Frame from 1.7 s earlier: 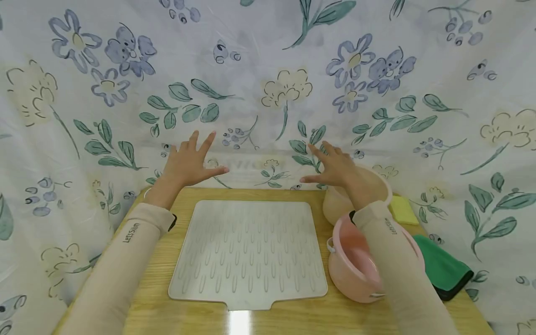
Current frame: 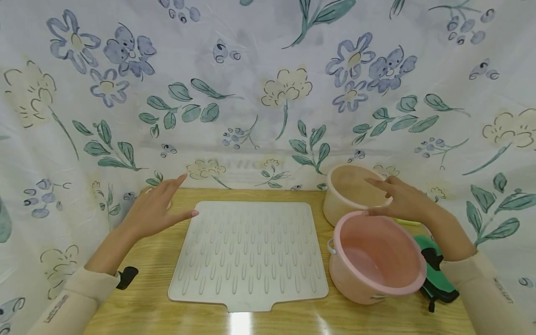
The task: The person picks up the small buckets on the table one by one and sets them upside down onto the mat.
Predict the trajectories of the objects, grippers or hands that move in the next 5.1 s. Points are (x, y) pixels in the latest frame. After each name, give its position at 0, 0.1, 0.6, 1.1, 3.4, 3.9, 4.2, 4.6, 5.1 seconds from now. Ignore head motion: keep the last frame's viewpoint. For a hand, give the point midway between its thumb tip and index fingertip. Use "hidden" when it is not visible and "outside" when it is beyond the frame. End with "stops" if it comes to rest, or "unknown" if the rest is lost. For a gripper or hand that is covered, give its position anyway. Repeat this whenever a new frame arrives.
pink plastic bucket: (375, 258) (375, 258) (375, 258) (375, 258) (375, 258) (373, 256) (370, 257) (367, 256) (360, 251)
left hand: (184, 193) (183, 195) (179, 207) (175, 221) (173, 272) stops
right hand: (359, 195) (362, 198) (376, 212) (390, 230) unknown

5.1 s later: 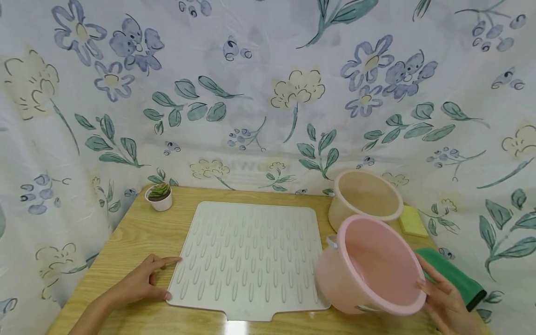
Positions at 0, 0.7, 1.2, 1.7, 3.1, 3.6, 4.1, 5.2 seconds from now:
pink plastic bucket: (369, 266) (352, 259) (334, 255) (323, 253) (295, 245) (287, 244) (282, 243) (270, 247)
left hand: (171, 276) (170, 276) (171, 276) (171, 276) (191, 249) (198, 241) (209, 237) (217, 238)
right hand: (412, 269) (392, 261) (373, 259) (360, 257) (334, 248) (325, 248) (321, 246) (311, 248)

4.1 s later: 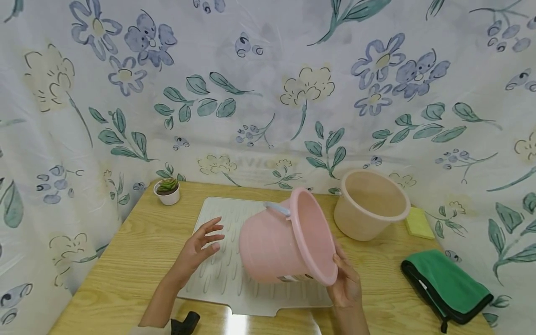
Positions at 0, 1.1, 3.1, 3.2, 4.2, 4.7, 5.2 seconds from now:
pink plastic bucket: (287, 240) (275, 243) (258, 246) (256, 245) (235, 239) (226, 236) (215, 238)
left hand: (215, 231) (223, 233) (217, 238) (214, 236) (201, 244) stops
right hand: (326, 245) (316, 246) (300, 249) (299, 249) (308, 256) (321, 253) (334, 252)

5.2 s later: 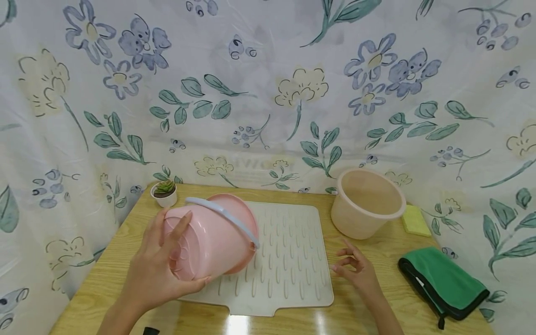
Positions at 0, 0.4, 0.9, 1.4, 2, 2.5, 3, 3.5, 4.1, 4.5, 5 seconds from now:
pink plastic bucket: (211, 239) (206, 241) (199, 243) (207, 245) (210, 242) (209, 241) stops
left hand: (196, 249) (193, 252) (186, 254) (204, 252) (216, 232) (218, 229) (221, 225) (223, 221) (225, 218) stops
right hand: (331, 251) (349, 250) (375, 245) (389, 242) (386, 239) (385, 236) (387, 232) (390, 226) (395, 219) (398, 212) (402, 203)

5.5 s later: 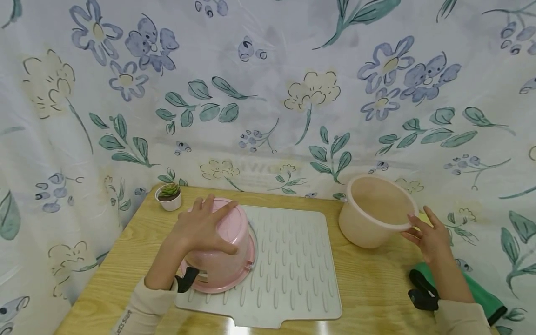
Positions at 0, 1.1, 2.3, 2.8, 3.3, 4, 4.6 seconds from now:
beige plastic bucket: (377, 211) (375, 211) hidden (375, 218) (369, 219) (363, 223) (352, 227)

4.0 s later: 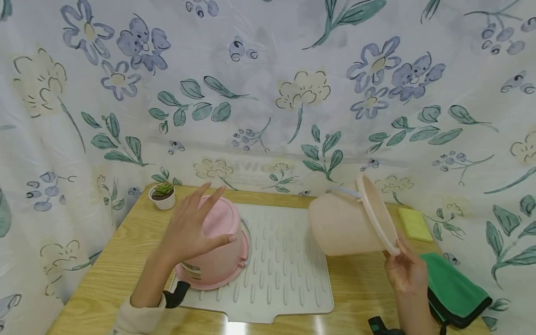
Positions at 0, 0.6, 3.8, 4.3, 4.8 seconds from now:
beige plastic bucket: (353, 220) (342, 224) (306, 261) (305, 260) (295, 247)
left hand: (223, 212) (222, 216) (250, 244) stops
right hand: (390, 234) (377, 241) unknown

